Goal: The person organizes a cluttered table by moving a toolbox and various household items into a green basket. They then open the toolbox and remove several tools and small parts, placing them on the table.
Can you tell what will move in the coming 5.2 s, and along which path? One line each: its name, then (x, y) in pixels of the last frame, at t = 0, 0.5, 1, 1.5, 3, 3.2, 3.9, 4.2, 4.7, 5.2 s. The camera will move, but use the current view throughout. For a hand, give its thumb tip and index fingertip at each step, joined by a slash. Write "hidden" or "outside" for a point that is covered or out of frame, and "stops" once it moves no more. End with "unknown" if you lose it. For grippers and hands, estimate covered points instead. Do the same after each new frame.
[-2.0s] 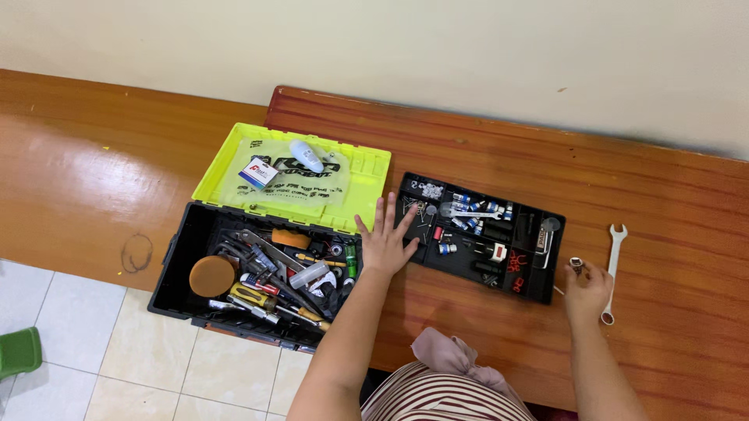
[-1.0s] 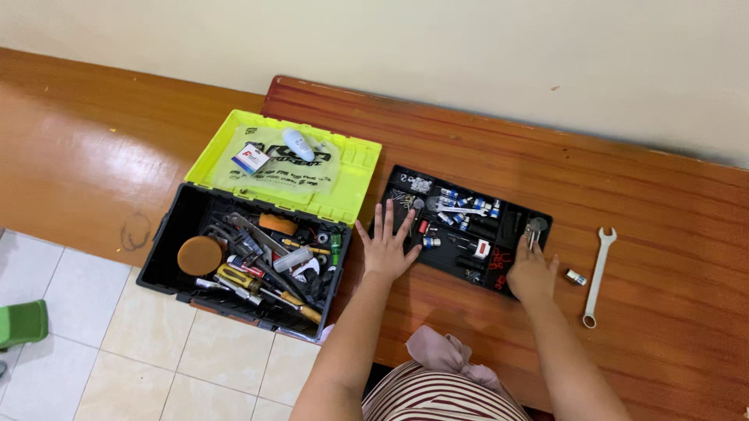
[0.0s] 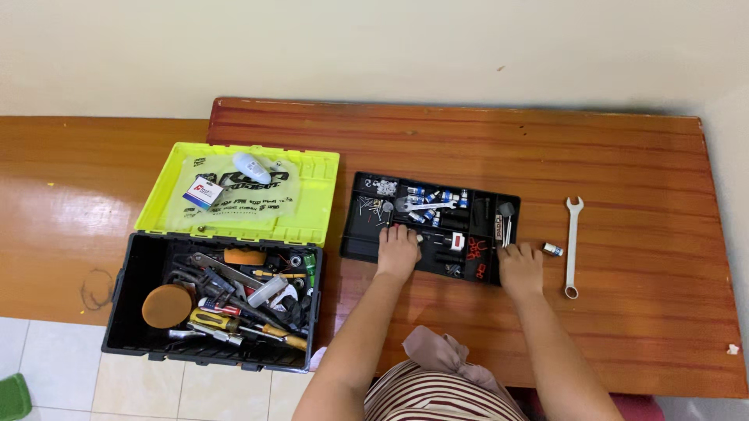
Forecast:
chrome socket with blue band: (417, 237) (444, 219) (494, 236) hidden (549, 291) stops
silver hex key: (506, 232) (503, 230) (548, 248) (562, 325) stops
silver hex key: (509, 233) (507, 232) (556, 248) (608, 301) (597, 309) stops
red plastic clips: (475, 248) (475, 248) (475, 248) (475, 248) (480, 252) (488, 252) (528, 250) (552, 261) (560, 314) (567, 319)
left hand: (414, 242)/(410, 230) (450, 224)/(444, 217) (484, 243)/(476, 228) (523, 290)/(526, 289) (411, 246)/(412, 219) (404, 246)/(408, 228) (406, 237)/(405, 233) (446, 240)/(448, 225) (514, 273)/(523, 258) (510, 282)/(524, 259)
right hand: (508, 261)/(501, 247) (505, 262)/(499, 249) (538, 271)/(547, 263) (579, 322)/(584, 315) (477, 275)/(475, 251) (479, 274)/(481, 248) (519, 260)/(531, 242) (544, 272)/(557, 256) (554, 326)/(553, 316) (554, 311)/(560, 286)

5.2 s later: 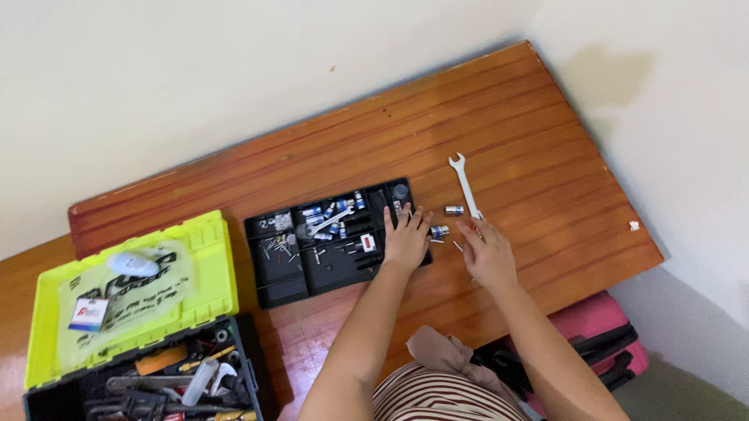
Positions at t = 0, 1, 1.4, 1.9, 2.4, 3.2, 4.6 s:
orange round polishing pad: outside outside outside (146, 404) (145, 415) (250, 289) (424, 201)
translucent plastic case: (200, 381) (200, 381) (200, 381) (245, 357) (239, 366) (321, 262) (456, 222)
left hand: (427, 238)/(429, 213) (223, 302)/(189, 284) (198, 353)/(158, 352) (182, 385)/(150, 374) (194, 392)/(157, 390) (294, 273)/(265, 249) (423, 212)/(427, 194)
right hand: (467, 245)/(460, 223) (302, 288)/(273, 271) (283, 328)/(251, 322) (295, 324)/(273, 315) (294, 333)/(270, 319) (347, 258)/(345, 234) (461, 243)/(480, 215)

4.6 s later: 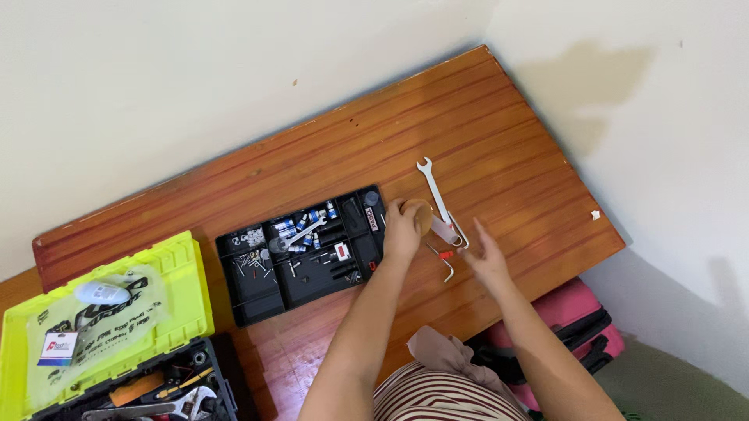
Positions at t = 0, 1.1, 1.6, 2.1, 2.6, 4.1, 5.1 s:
orange round polishing pad: (417, 214) (408, 231) stops
round orange tin with white label: (137, 388) (137, 388) (137, 388) (152, 400) (146, 382) (407, 199) (387, 182)
long L-shaped socket wrench: outside outside outside outside outside (165, 414) (203, 305)
left hand: (416, 221)/(419, 202) (186, 348)/(112, 355) (200, 391)/(136, 393) (233, 412)/(170, 398) (235, 365)/(158, 366) (162, 370)/(149, 387) (238, 223)/(219, 226)
right hand: (459, 251)/(477, 219) (288, 291)/(270, 262) (246, 351)/(206, 346) (235, 345)/(207, 340) (212, 331)/(192, 310) (427, 201)/(426, 185) (343, 271)/(332, 251)

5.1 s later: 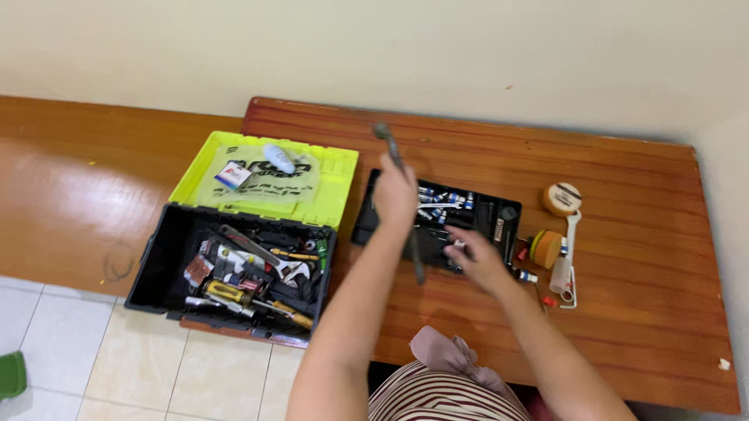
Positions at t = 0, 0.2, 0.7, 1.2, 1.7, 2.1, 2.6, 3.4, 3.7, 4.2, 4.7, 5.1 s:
long L-shaped socket wrench: (404, 196) (449, 203) (555, 223) (572, 251) (550, 248) (555, 279) stops
large adjustable wrench: (260, 253) (260, 253) (260, 253) (260, 253) (260, 253) (260, 253) (260, 253) (265, 257) (268, 262) (309, 218) (436, 211) (530, 242)
left hand: (406, 165)/(390, 160) (457, 170)/(441, 169) (461, 204)/(446, 167) (389, 232)/(382, 198) (340, 229)/(323, 198) (265, 243)/(233, 228) (238, 280)/(202, 260) (251, 282)/(229, 246) (240, 271)/(223, 244) (274, 239)/(255, 215) (392, 217)/(389, 177) (415, 225)/(414, 179)
right hand: (450, 253)/(449, 233) (453, 245)/(444, 250) (554, 258)/(555, 265) (572, 281)/(578, 294) (541, 273)/(560, 283) (462, 216)/(469, 188) (307, 270)/(284, 246) (312, 284)/(311, 258) (305, 281)/(313, 264) (341, 250)/(345, 238) (447, 249)/(457, 237) (520, 276)/(536, 270)

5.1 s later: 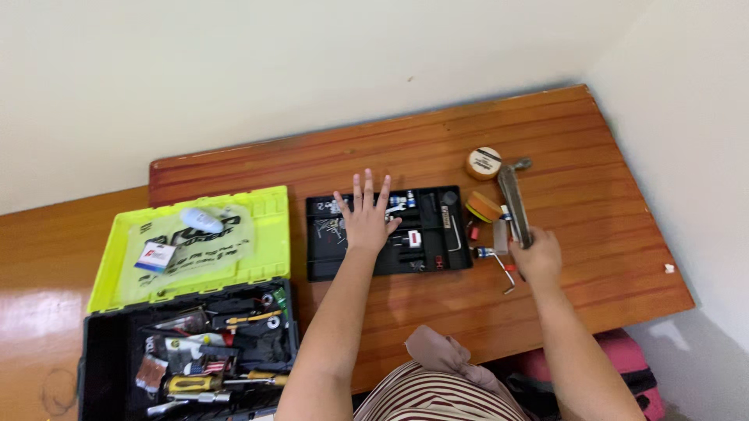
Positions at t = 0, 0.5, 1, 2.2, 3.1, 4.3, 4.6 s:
large adjustable wrench: (516, 209) (525, 246) (512, 238) (534, 260) stops
flat black and white retail package: (185, 347) (185, 347) (185, 347) (185, 347) (229, 303) (407, 196) (477, 200)
small black tool: hidden hidden hidden hidden (209, 324) (357, 192) (399, 195)
left hand: (400, 222)/(387, 177) (403, 223)/(394, 177) (334, 231)/(316, 197) (271, 316)/(266, 298) (214, 332)/(206, 322) (355, 196)/(351, 182) (399, 198)/(397, 187)
right hand: (513, 243)/(526, 233) (520, 276)/(534, 265) (503, 257)/(515, 227) (295, 272)/(261, 249) (284, 286)/(279, 274) (462, 179)/(462, 176) (521, 196)/(520, 192)

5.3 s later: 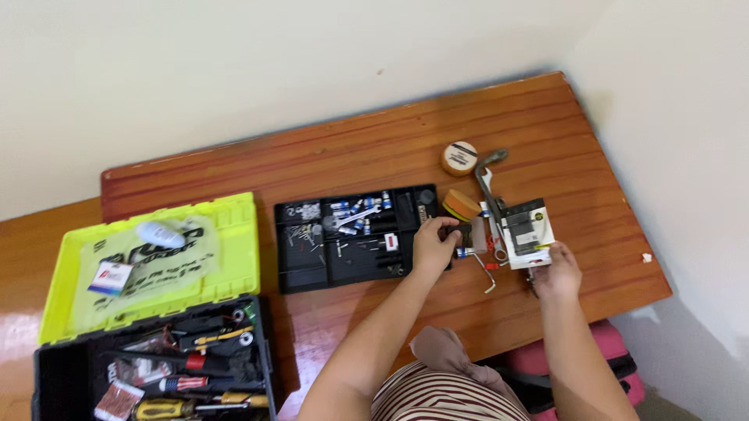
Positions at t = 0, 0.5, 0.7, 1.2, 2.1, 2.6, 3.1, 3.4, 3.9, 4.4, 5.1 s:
flat black and white retail package: (528, 233) (510, 242) (504, 236) (521, 239) stops
black and yellow wire stripper: (221, 337) (221, 337) (221, 337) (221, 337) (221, 337) (199, 334) (204, 327) (171, 320) (270, 227) (388, 175) (408, 188)
long black tool with red collar: (181, 360) (181, 360) (181, 360) (181, 360) (181, 360) (181, 360) (181, 360) (181, 360) (149, 338) (148, 339) (218, 218)
left hand: (457, 232)/(455, 223) (463, 247)/(462, 228) (445, 231)/(440, 210) (288, 217)/(266, 198) (172, 355)/(133, 347) (190, 357)/(169, 333) (189, 359)/(157, 343) (196, 345)/(162, 330) (210, 315)/(175, 309) (195, 325)/(157, 331) (271, 204)/(237, 190)
right hand: (556, 244)/(553, 240) (526, 257)/(524, 249) (513, 229)/(521, 217) (397, 195)/(401, 173) (230, 317)/(212, 306) (238, 328)/(227, 306) (237, 321)/(231, 300) (206, 315)/(208, 286) (293, 237)/(308, 208) (394, 190)/(409, 172) (411, 203)/(429, 184)

